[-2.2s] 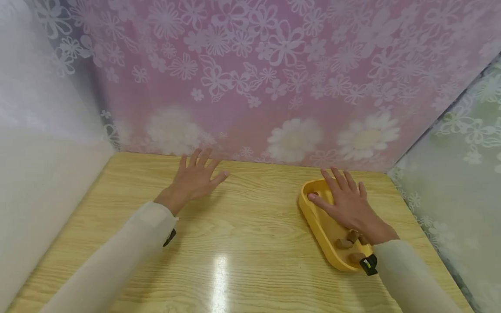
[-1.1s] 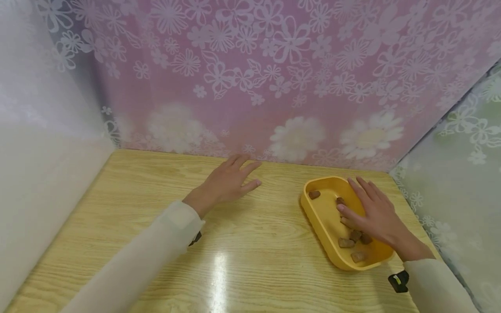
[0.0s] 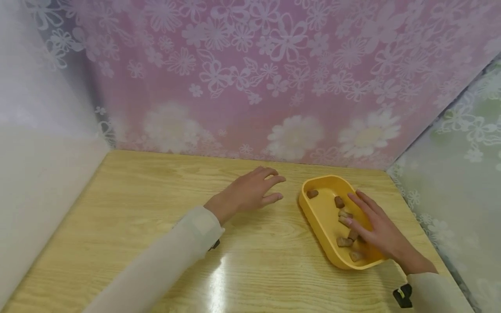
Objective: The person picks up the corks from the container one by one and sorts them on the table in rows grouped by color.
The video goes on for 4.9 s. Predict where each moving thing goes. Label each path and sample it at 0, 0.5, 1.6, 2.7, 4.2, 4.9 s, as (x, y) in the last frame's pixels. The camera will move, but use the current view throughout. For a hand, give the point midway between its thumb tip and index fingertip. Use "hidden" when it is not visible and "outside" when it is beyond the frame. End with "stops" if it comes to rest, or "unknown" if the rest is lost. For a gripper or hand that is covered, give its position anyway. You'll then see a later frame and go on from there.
yellow plastic container: (342, 222) (338, 222) (320, 221) stops
light tan cork: (344, 242) (344, 242) (344, 242) (344, 242) (336, 240) (319, 218)
left hand: (289, 188) (299, 193) (311, 215) (327, 238) (327, 241) (310, 215)
right hand: (353, 206) (347, 208) (330, 209) (339, 214) (342, 216) (341, 221)

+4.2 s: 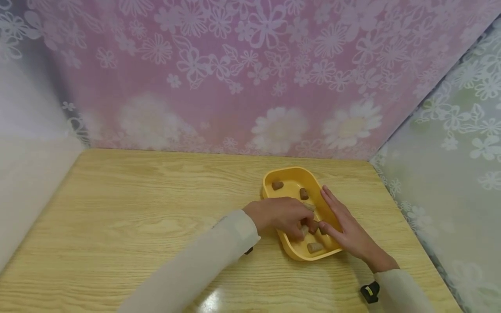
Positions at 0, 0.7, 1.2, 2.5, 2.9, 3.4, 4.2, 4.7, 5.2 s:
light tan cork: (304, 230) (285, 205) (255, 189) (186, 187) (174, 186) (169, 189) (169, 190) (170, 190) hidden
left hand: (311, 232) (294, 207) (267, 193) (197, 189) (186, 188) (180, 190) (180, 190) (182, 190) (197, 187)

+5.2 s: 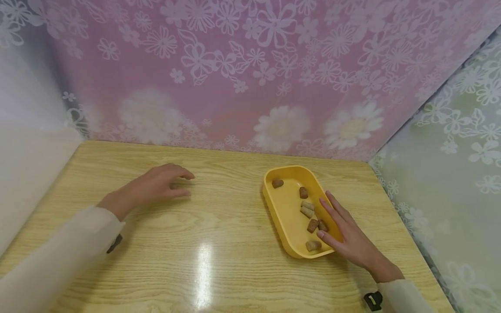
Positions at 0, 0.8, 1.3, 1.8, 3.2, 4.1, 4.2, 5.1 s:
left hand: (198, 186) (239, 193) (260, 193) (283, 194) (311, 207) (313, 208) (314, 209) (314, 213)

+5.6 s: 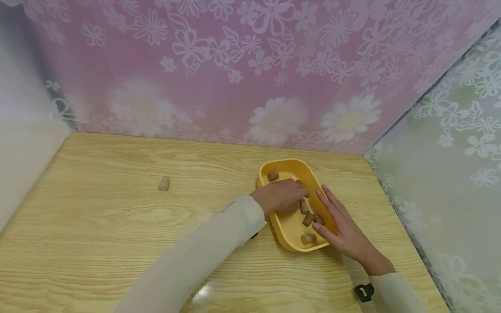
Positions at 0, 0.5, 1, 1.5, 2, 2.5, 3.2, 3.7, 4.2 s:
light tan cork: hidden (298, 202) (295, 194) (278, 185) (256, 177) (227, 176) (197, 174) (185, 175) (180, 180)
left hand: (305, 203) (299, 202) (303, 196) (285, 191) (264, 180) (235, 178) (205, 175) (194, 177) (188, 183)

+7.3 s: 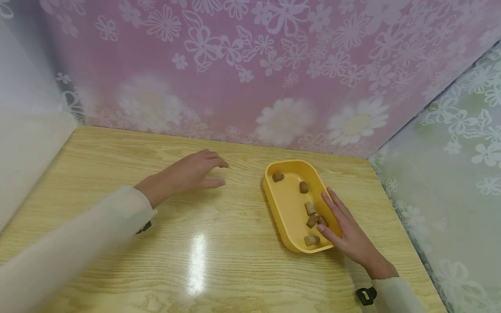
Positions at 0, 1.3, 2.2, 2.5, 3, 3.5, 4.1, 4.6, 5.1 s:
light tan cork: (312, 240) (312, 240) (312, 240) (314, 239) (313, 238) (310, 231) (298, 208) (266, 183) (231, 175)
left hand: (231, 176) (297, 207) (320, 238) (319, 241) (323, 245) (318, 234) (306, 211) (274, 188) (240, 180)

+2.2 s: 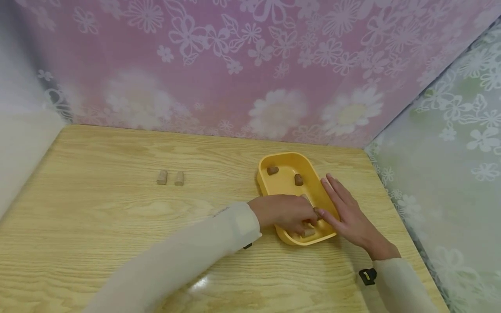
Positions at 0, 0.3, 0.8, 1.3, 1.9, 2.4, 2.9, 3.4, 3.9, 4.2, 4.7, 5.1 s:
light tan cork: (308, 232) (309, 233) (308, 231) (305, 225) (291, 201) (259, 178) (224, 171) (206, 174) (197, 174) (195, 176) stops
left hand: (315, 231) (314, 234) (318, 237) (313, 227) (299, 205) (267, 182) (232, 175) (213, 176) (205, 176) (201, 181) stops

